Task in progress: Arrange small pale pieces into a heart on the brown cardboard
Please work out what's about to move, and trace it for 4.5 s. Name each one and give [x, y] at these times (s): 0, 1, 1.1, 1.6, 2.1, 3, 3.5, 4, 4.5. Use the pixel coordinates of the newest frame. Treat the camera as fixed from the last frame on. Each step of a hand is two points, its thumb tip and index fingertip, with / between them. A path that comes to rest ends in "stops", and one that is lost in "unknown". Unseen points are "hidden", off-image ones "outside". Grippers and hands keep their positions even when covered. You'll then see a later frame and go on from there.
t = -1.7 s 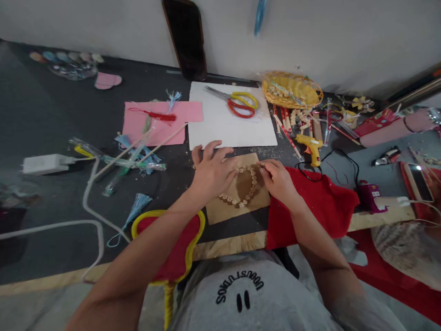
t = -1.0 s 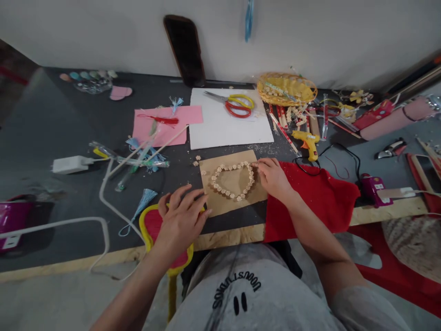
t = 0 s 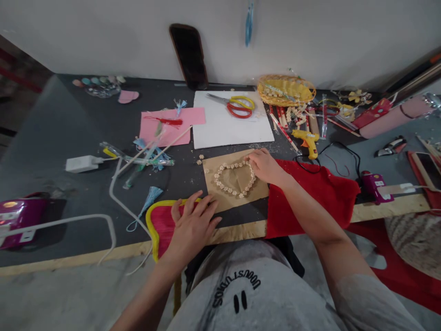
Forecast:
left hand: [216, 214]/[219, 204] [216, 215]/[218, 204] [216, 215]/[218, 205] [220, 212]/[223, 201] [208, 196]/[213, 179] [218, 192]/[212, 169] [218, 192]/[212, 168] [211, 199]/[206, 174] [207, 222]/[205, 201]
right hand: [251, 160]/[244, 164] [262, 157]/[252, 157] [269, 159]/[259, 159] [260, 173]/[251, 166] [264, 172]/[255, 167] [271, 166]/[264, 162] [269, 166]/[263, 163] [282, 159]/[272, 154] [275, 161]/[270, 156]

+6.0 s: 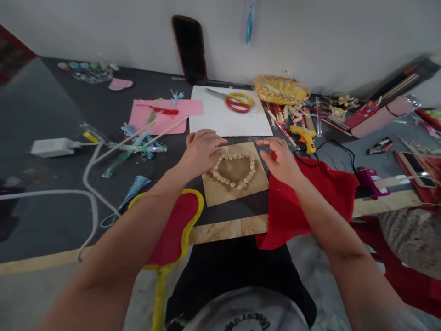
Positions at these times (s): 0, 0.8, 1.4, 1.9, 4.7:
left hand: [222, 149]/[227, 144] [228, 160]/[230, 156] [221, 150]/[232, 138] [227, 161]/[229, 155] [222, 155]/[224, 154]
right hand: [262, 152]/[256, 148] [241, 159]/[240, 157] [234, 160]/[233, 158] [243, 160]/[241, 155] [244, 155]/[241, 153]

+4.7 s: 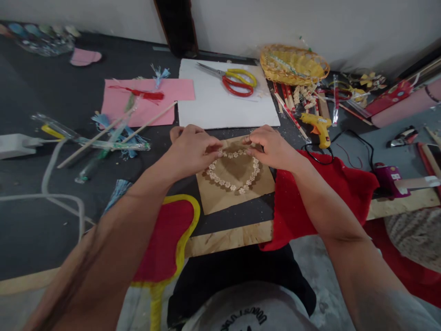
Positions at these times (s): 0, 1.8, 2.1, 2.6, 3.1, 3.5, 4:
right hand: [246, 151]/[242, 148] [244, 152]/[243, 154] [244, 152]/[241, 153] [248, 156]/[244, 150] [265, 151]/[259, 151] [258, 158]/[258, 159] [261, 156]/[255, 157]

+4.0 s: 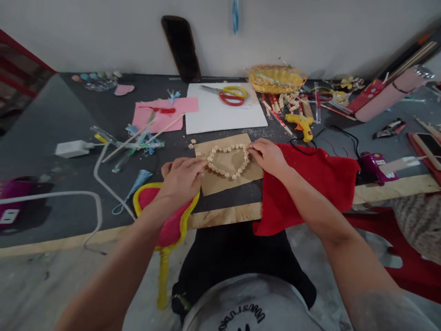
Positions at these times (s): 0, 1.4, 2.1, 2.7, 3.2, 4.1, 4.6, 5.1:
right hand: [249, 149]/[245, 151] [260, 141]/[254, 139] [260, 141]/[253, 139] [260, 141]/[254, 139] [262, 138]/[259, 139] [265, 131]/[268, 147] [262, 133]/[266, 149] [256, 145]/[254, 141]

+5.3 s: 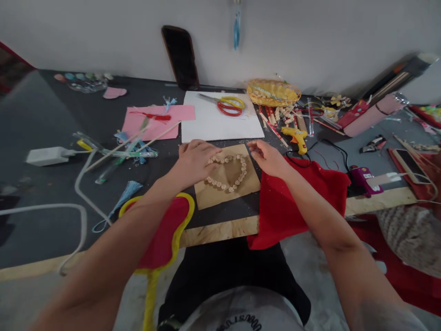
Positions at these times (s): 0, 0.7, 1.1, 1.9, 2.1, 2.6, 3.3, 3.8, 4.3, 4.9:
left hand: [217, 162]/[221, 152] [215, 158]/[220, 155] [208, 155]/[216, 153] [211, 156]/[217, 153] [204, 155]/[214, 151] [196, 152]/[206, 148] [212, 163]/[215, 158] [212, 160]/[213, 158] [217, 162]/[220, 154] [220, 160]/[223, 161]
right hand: [253, 154]/[246, 148] [237, 151]/[234, 152] [237, 152]/[233, 153] [236, 153]/[232, 154] [237, 153]/[233, 154] [251, 148]/[245, 147] [243, 159]/[239, 157] [243, 159]/[238, 155] [235, 159]/[232, 155] [233, 162]/[226, 159]

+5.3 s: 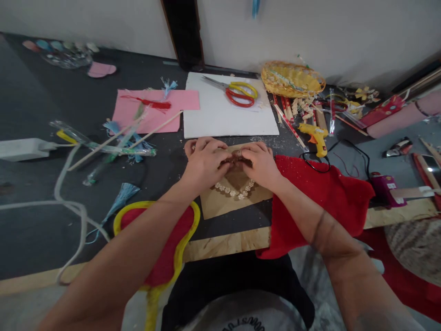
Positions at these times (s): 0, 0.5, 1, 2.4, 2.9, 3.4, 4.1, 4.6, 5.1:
left hand: [228, 160]/[231, 160] [211, 158]/[218, 151] [208, 163]/[212, 161] [222, 166]/[221, 161] [221, 161]/[223, 160] [224, 163]/[222, 161] [240, 162]/[239, 156] stops
right hand: [238, 162]/[236, 160] [240, 160]/[235, 152] [225, 161]/[221, 160] [245, 151]/[238, 152] [266, 162]/[260, 163] [267, 160]/[259, 159] [261, 154]/[254, 156] stops

